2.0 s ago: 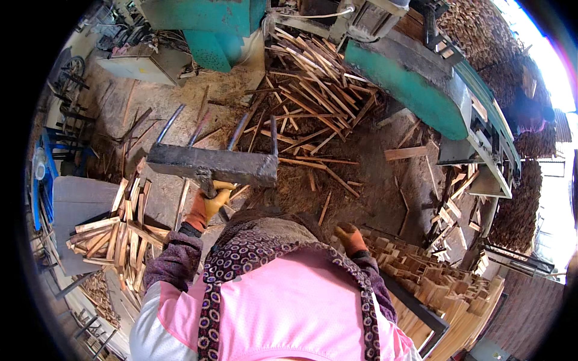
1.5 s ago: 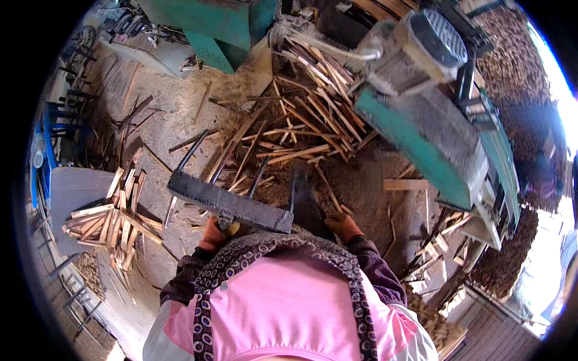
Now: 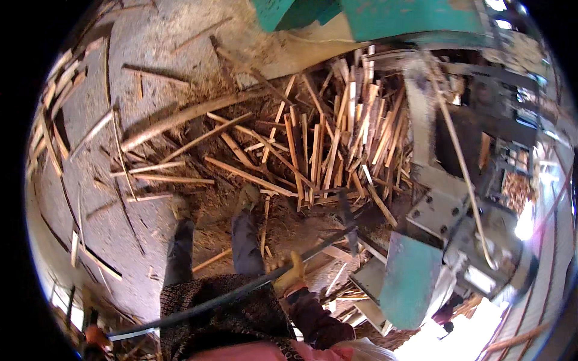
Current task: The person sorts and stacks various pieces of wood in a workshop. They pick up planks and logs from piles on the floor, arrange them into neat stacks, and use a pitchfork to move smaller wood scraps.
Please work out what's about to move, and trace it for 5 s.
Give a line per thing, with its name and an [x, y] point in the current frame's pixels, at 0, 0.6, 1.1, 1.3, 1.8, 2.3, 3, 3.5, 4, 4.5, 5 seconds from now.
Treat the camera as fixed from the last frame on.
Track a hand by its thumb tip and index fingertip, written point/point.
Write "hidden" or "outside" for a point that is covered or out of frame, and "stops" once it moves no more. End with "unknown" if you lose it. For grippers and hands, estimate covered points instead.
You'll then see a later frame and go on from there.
long-handled metal pitchfork rake: [266, 278] [352, 166] [350, 184] [344, 173] [309, 237] [316, 210] [346, 217] [334, 219] [293, 270] [322, 242] [258, 277]
tangled heap of thin wood scraps: [343, 135] [345, 129] [348, 134] [340, 131] [335, 147] [341, 138] [346, 140] [334, 144] [308, 157] [327, 146] [296, 161]
left hand: [135, 284]/[128, 279] [322, 188]/[321, 184] [309, 225]/[304, 222] [320, 207]/[318, 206] [255, 293]/[253, 295] [197, 294]/[194, 285] [287, 285]/[287, 285] [289, 279]/[292, 285] [209, 340]/[216, 338] [246, 320]/[251, 315] [180, 338]/[187, 328]
right hand: [296, 251]/[285, 255] [366, 148]/[363, 154] [344, 178]/[339, 180] [350, 161]/[344, 162] [304, 229]/[295, 236] [312, 197]/[308, 198] [359, 189]/[357, 194] [351, 185]/[349, 191] [321, 237]/[318, 246] [332, 213]/[330, 216] [294, 241]/[290, 239]

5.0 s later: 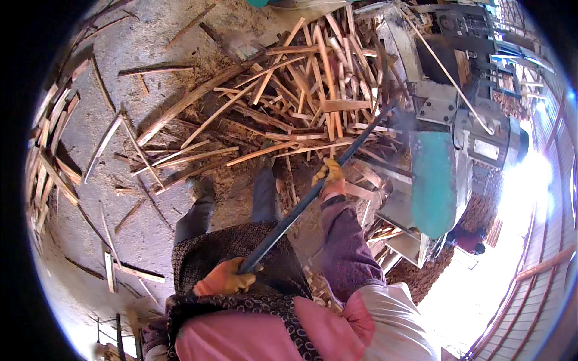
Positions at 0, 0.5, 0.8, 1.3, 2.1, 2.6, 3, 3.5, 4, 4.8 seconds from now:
long-handled metal pitchfork rake: [312, 194] [318, 165] [331, 160] [348, 148] [324, 181] [302, 194] [318, 178] [346, 151] [354, 163] [277, 245]
tangled heap of thin wood scraps: [321, 90] [352, 77] [358, 75] [361, 77] [330, 97] [339, 91] [351, 75] [365, 77] [339, 97] [319, 163]
left hand: [254, 280]/[257, 270] [224, 267]/[218, 255] [248, 240]/[243, 232] [293, 226]/[284, 215] [268, 257]/[266, 250] [195, 300]/[189, 292] [221, 269]/[217, 261] [288, 254]/[278, 251] [351, 197]/[356, 199] [192, 325]/[192, 313]
right hand: [330, 161]/[326, 162] [313, 151]/[308, 156] [337, 140]/[331, 145] [352, 128]/[345, 129] [341, 151]/[336, 149] [297, 180]/[288, 180] [317, 163]/[311, 166] [350, 131]/[341, 129] [356, 140]/[347, 139] [254, 243]/[254, 246]

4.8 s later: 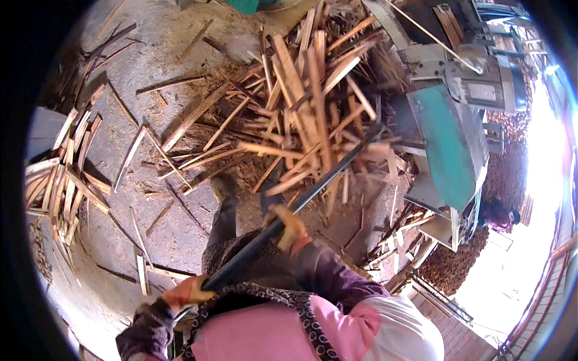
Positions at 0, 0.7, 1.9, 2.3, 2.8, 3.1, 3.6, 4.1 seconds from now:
long-handled metal pitchfork rake: [294, 209] [332, 147] [283, 203] [263, 211] [265, 185] [184, 154] [126, 158] [133, 144]
tangled heap of thin wood scraps: [307, 108] [330, 87] [252, 100] [220, 117] [204, 127] stops
narrow brown wooden slat: hidden hidden hidden hidden hidden hidden [243, 114] [236, 163]
left hand: [211, 295]/[213, 285] [273, 215]/[269, 210] [211, 296]/[211, 285] [184, 297]/[183, 293] [216, 287]/[214, 282] [201, 261]/[200, 263] [149, 211]/[141, 209] [198, 193]/[213, 192]
right hand: [271, 208]/[272, 213] [360, 111]/[355, 116] [295, 178]/[285, 173] [262, 198]/[258, 196] [231, 172]/[230, 174] [199, 197]/[200, 196] [239, 115]/[238, 127] [230, 165]/[226, 174]

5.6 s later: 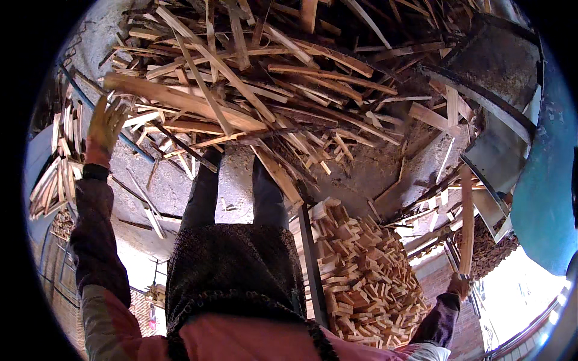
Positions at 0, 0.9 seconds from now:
short flat wooden board: [278, 176] [273, 196]
left hand: [134, 118]/[131, 110] [253, 163]/[264, 159]
right hand: [445, 255]/[456, 258] [343, 139]/[337, 133]

